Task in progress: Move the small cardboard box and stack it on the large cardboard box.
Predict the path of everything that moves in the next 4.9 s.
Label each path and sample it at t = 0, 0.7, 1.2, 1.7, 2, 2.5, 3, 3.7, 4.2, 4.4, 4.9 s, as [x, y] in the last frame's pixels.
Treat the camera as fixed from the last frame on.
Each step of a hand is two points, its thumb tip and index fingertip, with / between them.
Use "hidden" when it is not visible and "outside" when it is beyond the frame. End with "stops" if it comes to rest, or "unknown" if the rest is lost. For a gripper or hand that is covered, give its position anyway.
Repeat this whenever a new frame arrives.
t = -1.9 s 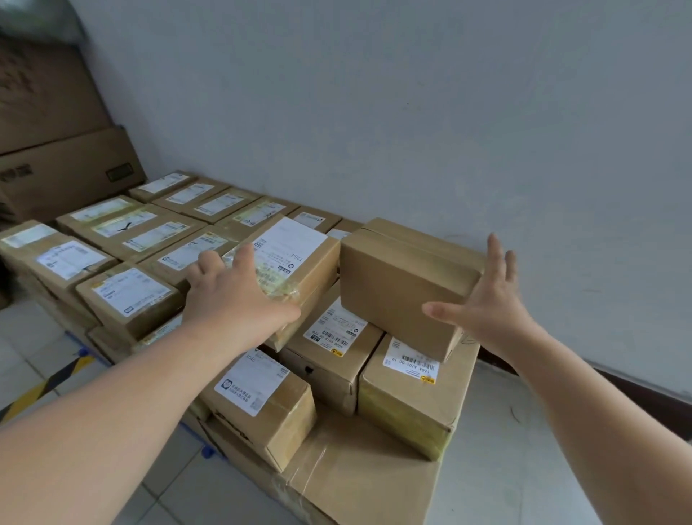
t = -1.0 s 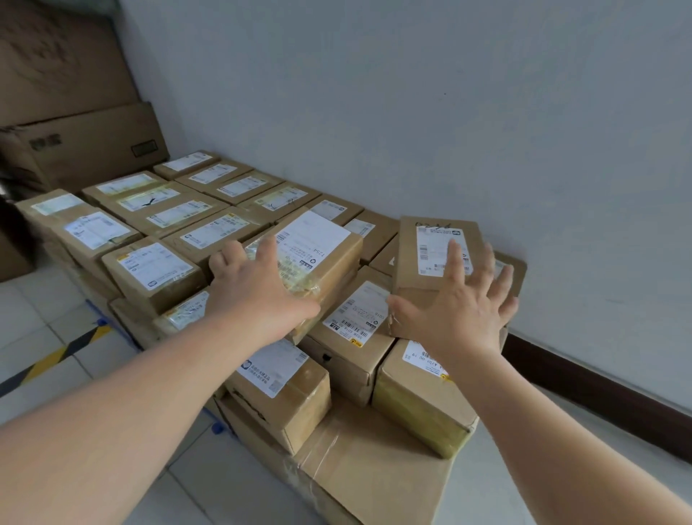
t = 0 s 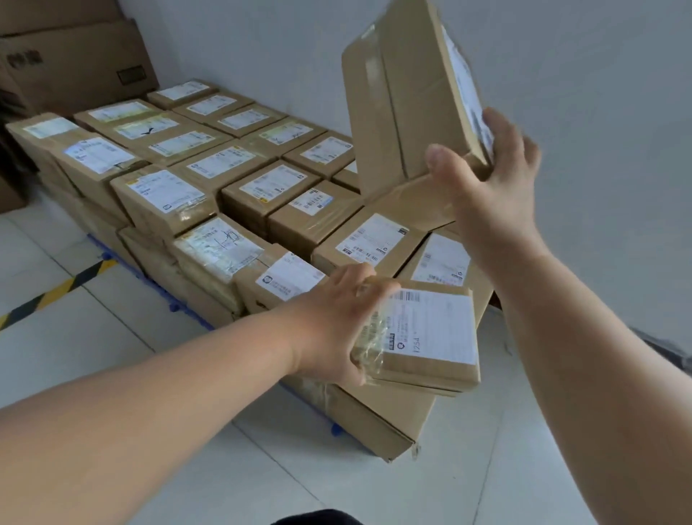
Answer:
cardboard box with yellow tape and large label: [416, 338] [396, 371] [382, 356] [382, 356] [366, 352] [370, 353] [371, 365] stops
cardboard box with handwritten number above label: [416, 114] [404, 157] [388, 165] [327, 182] [234, 180] [280, 198] [398, 192] [483, 206] [491, 197] [500, 204] [500, 204]
left hand: [368, 373]/[404, 281] [342, 354]/[393, 305] [321, 273]/[331, 242] [333, 203]/[325, 206] [225, 204]/[223, 200] [267, 225]/[266, 215] [392, 167]/[390, 184] [480, 155]/[471, 172] [457, 175]/[429, 149] [383, 192]/[372, 148] [73, 268]/[34, 214]
right hand: [437, 147]/[481, 108] [425, 195]/[467, 158] [399, 203]/[446, 159] [319, 248]/[385, 170] [357, 375]/[376, 311] [361, 336]/[390, 293] [445, 199]/[433, 208] [522, 184]/[512, 198] [503, 158]/[530, 146] [415, 180]/[431, 147] [138, 241]/[157, 200]

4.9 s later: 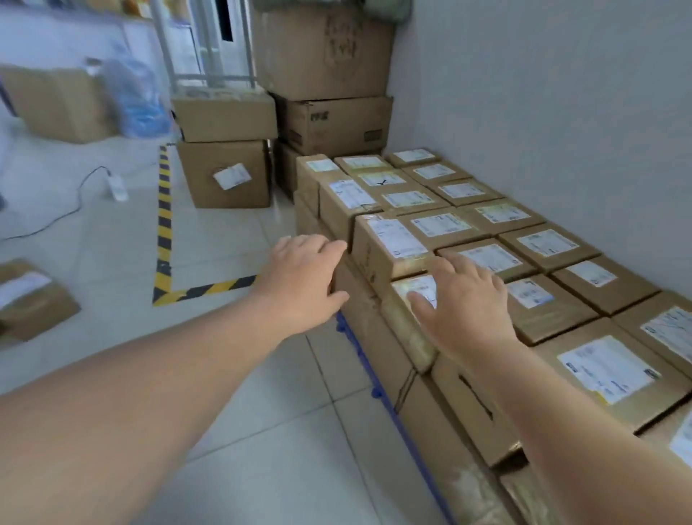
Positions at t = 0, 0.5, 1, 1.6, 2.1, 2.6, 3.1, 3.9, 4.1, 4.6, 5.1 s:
labeled cardboard box with blue corner mark: hidden hidden outside outside outside outside outside [436, 117] [484, 126] [586, 190] [613, 235]
labeled cardboard box with glossy taped side: hidden hidden outside outside outside outside [120, 268] [505, 161] [565, 178] [684, 239] outside
left hand: [353, 289]/[344, 240] outside outside unknown
right hand: [409, 288]/[427, 256] [29, 332]/[63, 286] outside outside outside outside [113, 276]/[170, 221] [513, 152]/[552, 150] [588, 163]/[610, 173] outside [648, 295]/outside

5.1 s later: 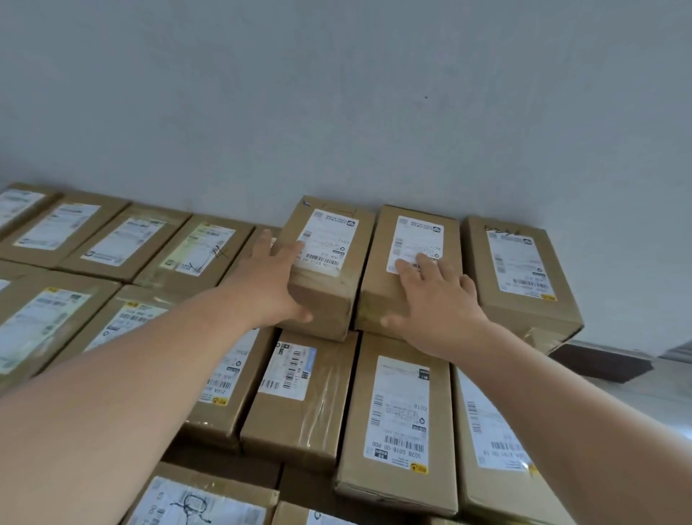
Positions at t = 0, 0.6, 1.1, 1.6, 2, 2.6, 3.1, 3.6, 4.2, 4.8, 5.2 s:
labeled cardboard box with blue corner mark: [322, 263] [336, 256] [329, 255] stops
left hand: [314, 319]/[300, 238] [317, 281]/[316, 231] [200, 308]/[170, 250] outside unknown
right hand: [385, 311]/[400, 256] [398, 299]/[406, 245] [244, 306]/[258, 251] outside unknown

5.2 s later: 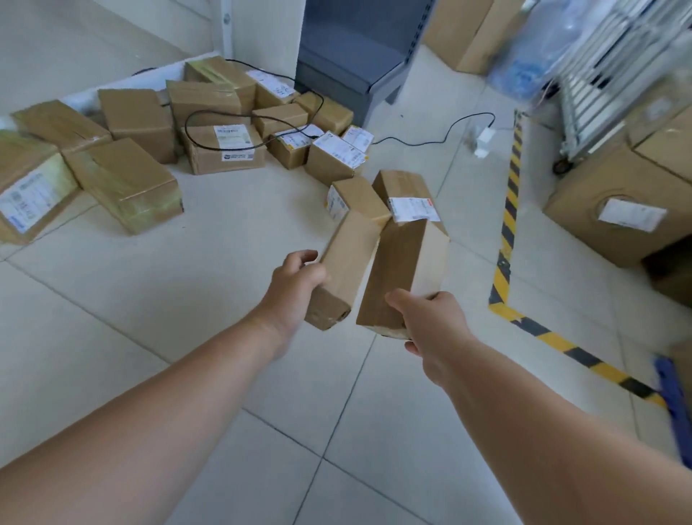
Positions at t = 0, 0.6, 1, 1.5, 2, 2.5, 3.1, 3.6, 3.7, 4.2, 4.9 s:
small narrow cardboard box with clear tape: [403, 276] outside outside hidden hidden hidden hidden hidden hidden hidden hidden
small narrow cardboard box: [342, 268] outside outside hidden hidden hidden hidden hidden hidden hidden hidden
left hand: [327, 276]/[325, 254] outside outside unknown
right hand: [391, 293]/[406, 295] outside outside unknown

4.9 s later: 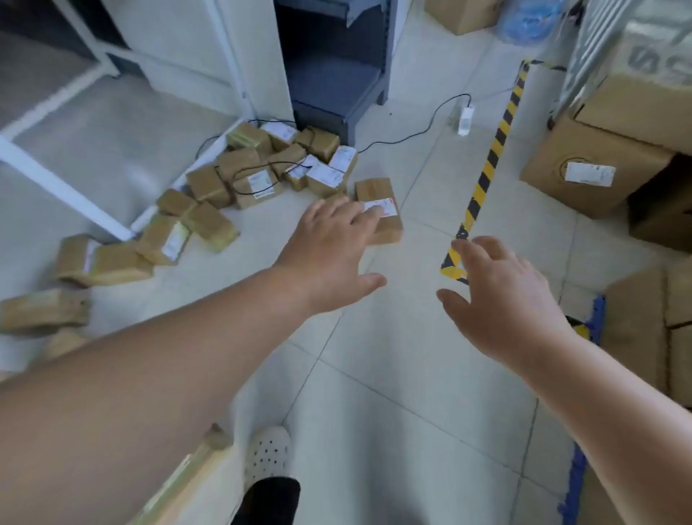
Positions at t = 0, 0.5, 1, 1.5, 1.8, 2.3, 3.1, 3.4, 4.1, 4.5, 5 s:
cardboard box with white and yellow label: hidden hidden [34, 429] [34, 429] [34, 429] [34, 429] [30, 428] outside hidden hidden hidden

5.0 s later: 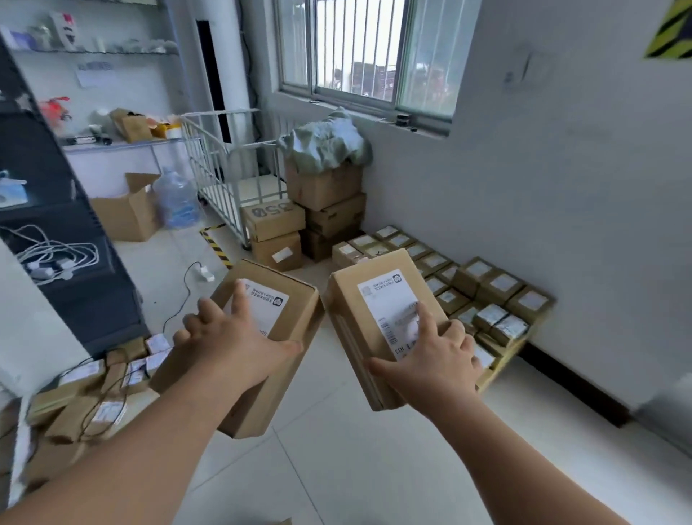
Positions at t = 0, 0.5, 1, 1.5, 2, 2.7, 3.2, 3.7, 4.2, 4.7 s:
long cardboard box with white label: [243, 344] [391, 265] [402, 223] [400, 199] [414, 210] [430, 239] [434, 247] [434, 217] [434, 217] hidden
cardboard box with white and yellow label: [389, 327] [484, 263] [473, 232] [446, 219] [447, 226] [454, 251] [453, 255] [448, 222] [448, 222] hidden
left hand: [301, 336]/[235, 276] [426, 263]/[379, 229] [429, 225]/[400, 198] [419, 203]/[404, 183] [429, 214]/[415, 199] [444, 241]/[430, 231] [435, 249]/[434, 238] [427, 219]/[433, 208] [399, 160]/[398, 147] [338, 144]/[325, 128]
right hand: [364, 356]/[424, 299] [468, 276]/[506, 247] [457, 237]/[495, 225] [431, 216]/[468, 221] [434, 221]/[463, 231] [441, 246]/[464, 256] [442, 254]/[459, 258] [438, 223]/[449, 222] [408, 163]/[415, 154] [353, 140]/[351, 134]

